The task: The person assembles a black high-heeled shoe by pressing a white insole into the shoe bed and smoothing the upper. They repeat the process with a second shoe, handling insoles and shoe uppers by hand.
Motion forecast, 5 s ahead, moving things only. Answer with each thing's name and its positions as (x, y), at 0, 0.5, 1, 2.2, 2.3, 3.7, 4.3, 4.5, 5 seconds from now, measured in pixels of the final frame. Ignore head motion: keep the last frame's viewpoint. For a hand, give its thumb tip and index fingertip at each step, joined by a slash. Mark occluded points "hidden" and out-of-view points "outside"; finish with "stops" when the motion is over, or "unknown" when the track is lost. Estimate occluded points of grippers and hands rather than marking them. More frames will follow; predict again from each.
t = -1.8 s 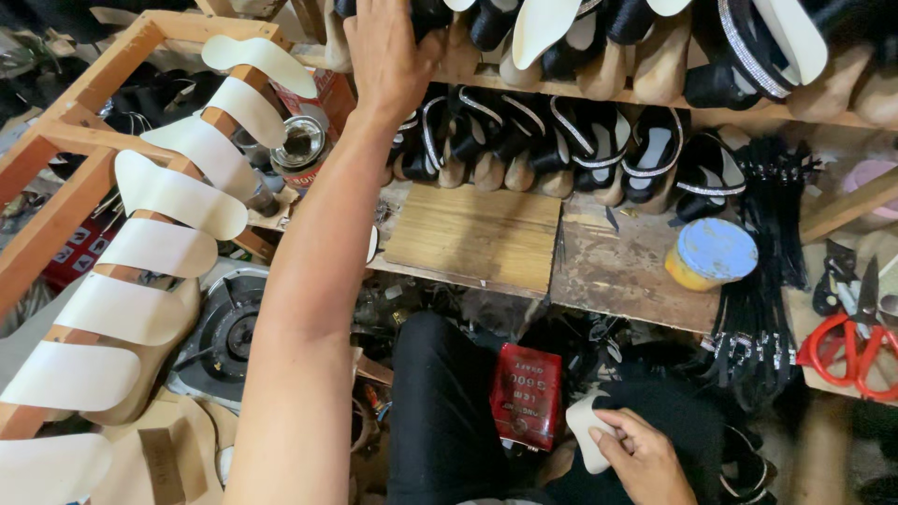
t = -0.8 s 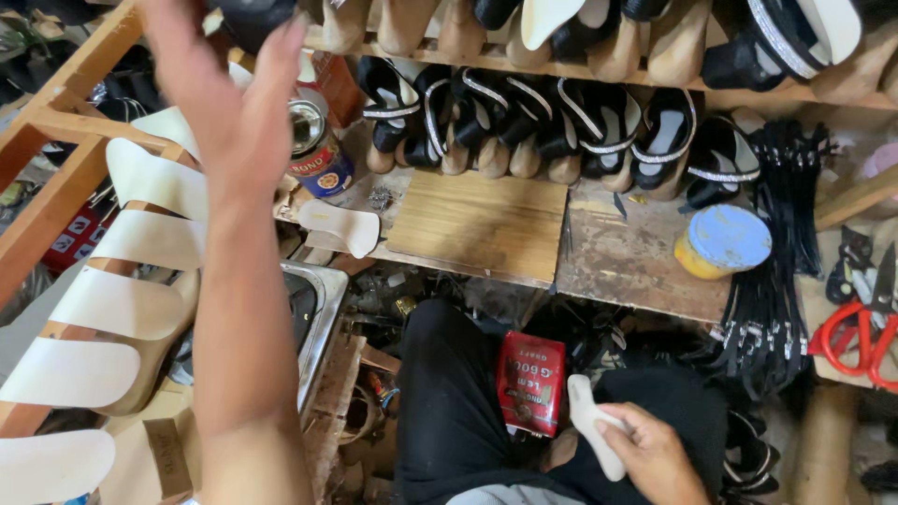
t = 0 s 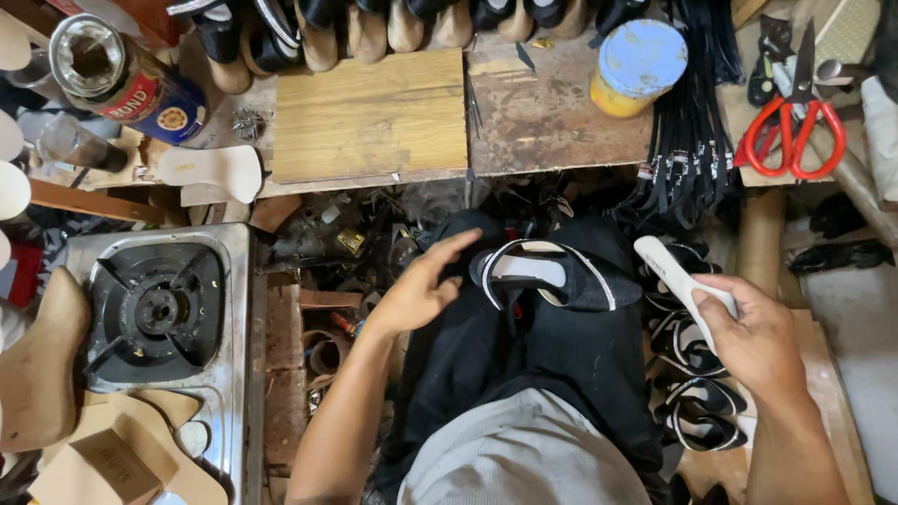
black slingback shoe with rhinestone strap: (556, 278) (556, 278) (556, 278) (511, 267) (510, 265) (530, 268) stops
white insole: (685, 286) (546, 345) (495, 332) (548, 336) (553, 331) (585, 293) (582, 292) (584, 294) (575, 293)
left hand: (453, 284)/(472, 236) (506, 345)/(512, 304) (491, 331)/(494, 300) (452, 268)/(450, 254) (447, 267)/(453, 257) (478, 269)/(474, 257) (472, 268)/(475, 255) (476, 279)/(475, 255) (463, 277)/(464, 266)
right hand: (695, 292)/(696, 278) (575, 342)/(565, 325) (511, 359)/(505, 294) (539, 326)/(529, 312) (540, 319)/(534, 305) (588, 274)/(578, 256) (585, 270)/(577, 252) stops

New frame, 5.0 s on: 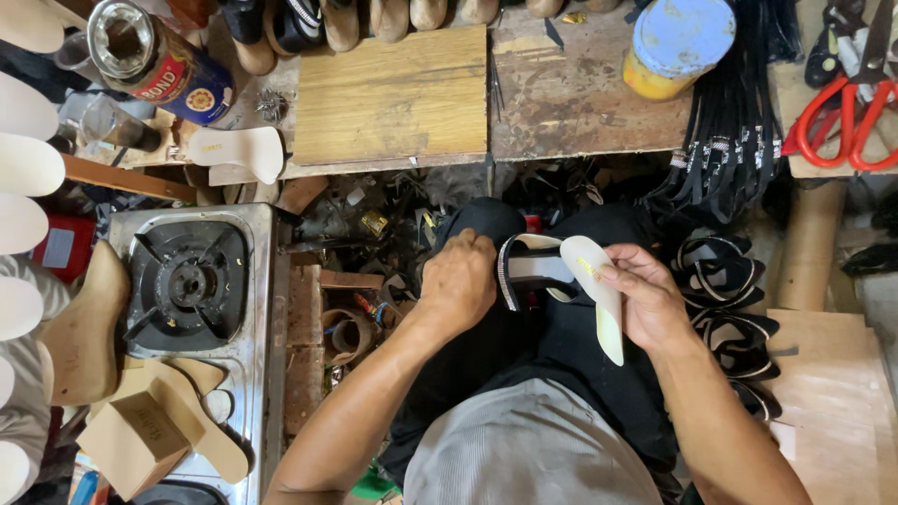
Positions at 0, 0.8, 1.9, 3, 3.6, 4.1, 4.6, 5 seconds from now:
black slingback shoe with rhinestone strap: (550, 269) (550, 269) (550, 265) (550, 265) (550, 265) (522, 260) stops
white insole: (599, 292) (597, 293) (542, 315) (529, 314) (529, 267) (500, 264) (495, 266) (494, 269)
left hand: (482, 270)/(484, 258) (491, 266)/(488, 260) (494, 298)/(498, 289) (486, 307)/(491, 301) (457, 289)/(453, 280) (453, 274)/(467, 248) stops
right hand: (604, 268)/(599, 248) (602, 270)/(598, 250) (567, 329)/(558, 305) (547, 340)/(543, 323) (556, 288)/(549, 277) (527, 282)/(518, 271) (522, 286)/(511, 275) (520, 289)/(508, 275)

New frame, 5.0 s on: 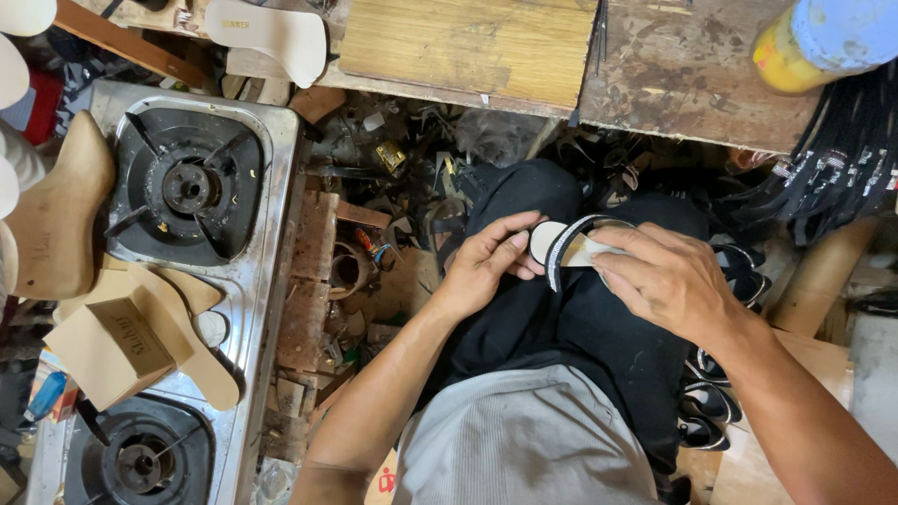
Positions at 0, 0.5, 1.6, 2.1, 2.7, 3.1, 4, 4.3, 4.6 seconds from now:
black slingback shoe with rhinestone strap: (589, 244) (586, 240) (619, 270) (611, 265) (613, 263) (613, 264) (607, 261) stops
white insole: (582, 248) (579, 244) (614, 264) (609, 261) (614, 264) (615, 264) (608, 259) stops
left hand: (521, 238)/(539, 218) (535, 247)/(539, 217) (542, 257)/(560, 249) (546, 258)/(551, 227) (551, 263)/(557, 241) (553, 253)/(556, 245) (549, 237)/(555, 229) (555, 252)/(557, 231) (550, 249)/(555, 233)
right hand: (606, 275)/(600, 259) (602, 271)/(597, 257) (641, 269)/(657, 241) (638, 265)/(655, 237) (636, 270)/(641, 263) (636, 264)/(644, 257) (632, 260)/(640, 255) stops

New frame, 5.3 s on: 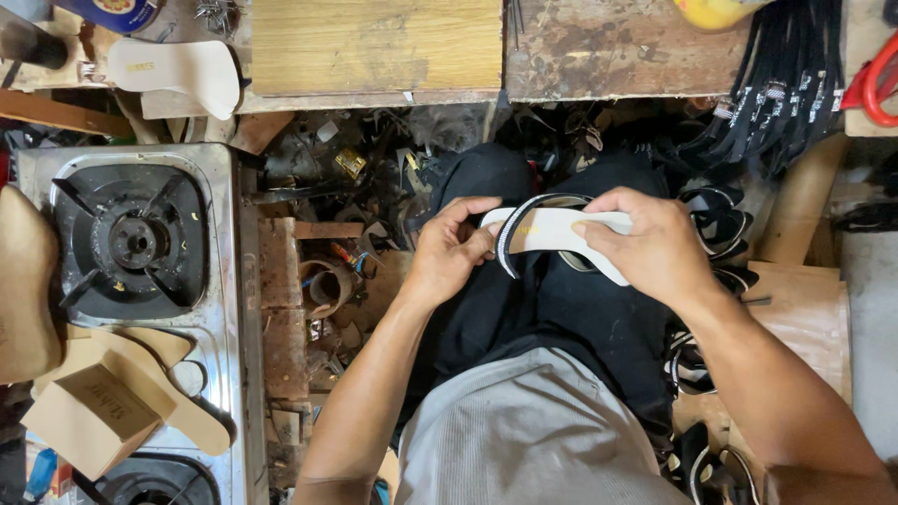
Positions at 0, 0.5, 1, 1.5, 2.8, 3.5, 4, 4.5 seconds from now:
black slingback shoe with rhinestone strap: (558, 233) (560, 230) (572, 222) (569, 227) (579, 231) (579, 183) (579, 190) (573, 214)
white insole: (556, 230) (549, 230) (549, 239) (553, 229) (570, 239) (568, 219) (570, 224) (568, 249)
left hand: (497, 231)/(500, 204) (495, 233)/(512, 213) (500, 242)/(513, 217) (505, 245)/(518, 225) (547, 237)/(536, 231) (551, 269)/(542, 242) (551, 269)/(545, 247) (515, 285)/(544, 246)
right hand: (580, 230)/(588, 219) (572, 225)/(580, 215) (578, 251)/(584, 242) (583, 225)/(586, 214) (596, 235)/(608, 209) (561, 286)/(583, 239) (577, 272)/(590, 241) (587, 272)/(594, 254)

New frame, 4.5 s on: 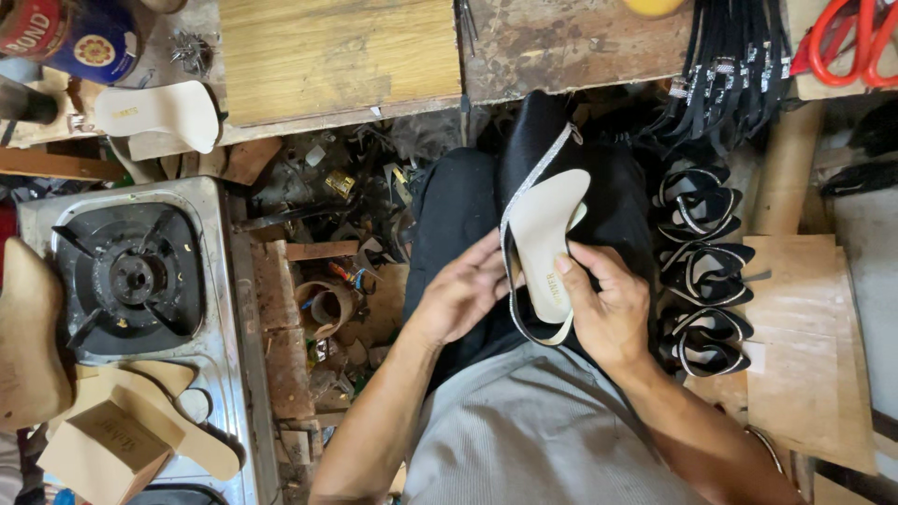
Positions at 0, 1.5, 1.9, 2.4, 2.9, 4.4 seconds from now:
black slingback shoe with rhinestone strap: (542, 208) (565, 256) (562, 258) (563, 255) (561, 232) (576, 261)
white insole: (542, 241) (557, 296) (552, 297) (551, 296) (553, 271) (560, 307)
left hand: (493, 281)/(520, 241) (554, 320)/(534, 249) (546, 303)/(533, 249) (542, 294)/(540, 259) (543, 281)/(539, 244) (552, 281)/(537, 258)
right hand: (561, 261)/(567, 243) (584, 268)/(606, 268) (572, 262)/(593, 265) (570, 260)/(588, 264) (559, 289)/(584, 247) (579, 275)/(580, 268)

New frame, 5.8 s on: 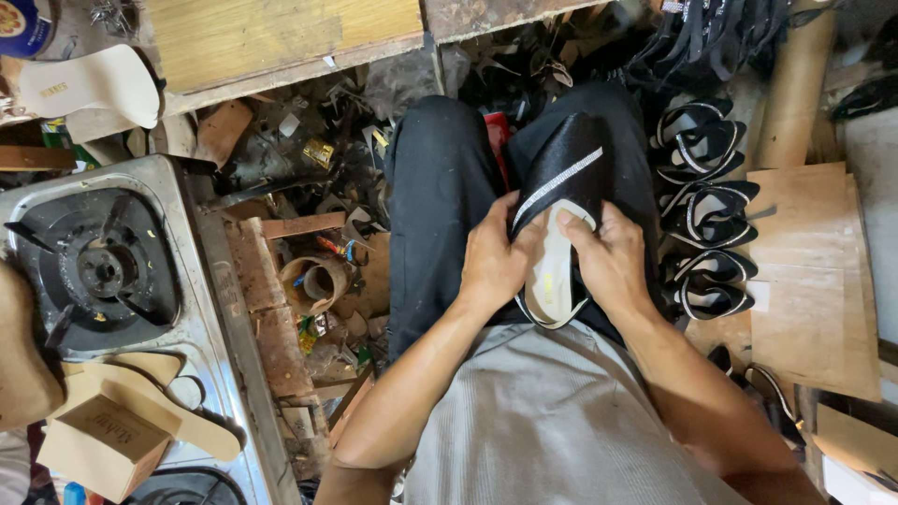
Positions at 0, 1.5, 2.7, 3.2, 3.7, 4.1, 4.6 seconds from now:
black slingback shoe with rhinestone strap: (561, 213) (545, 213) (521, 257) (532, 261) (516, 243) (521, 245) (464, 207)
white insole: (553, 261) (545, 258) (532, 290) (542, 300) (531, 276) (535, 280) (495, 242)
left hand: (538, 220)/(521, 193) (525, 219)/(501, 184) (472, 184)/(523, 181) (482, 180)/(530, 178) (459, 171)/(514, 167) (460, 176)/(513, 170) (378, 140)/(452, 119)
right hand: (563, 214)/(564, 210) (563, 193)/(562, 197) (521, 227)/(533, 204) (509, 249)/(535, 208) (527, 277)/(527, 257) (538, 250)/(547, 263) (551, 271)/(536, 235)

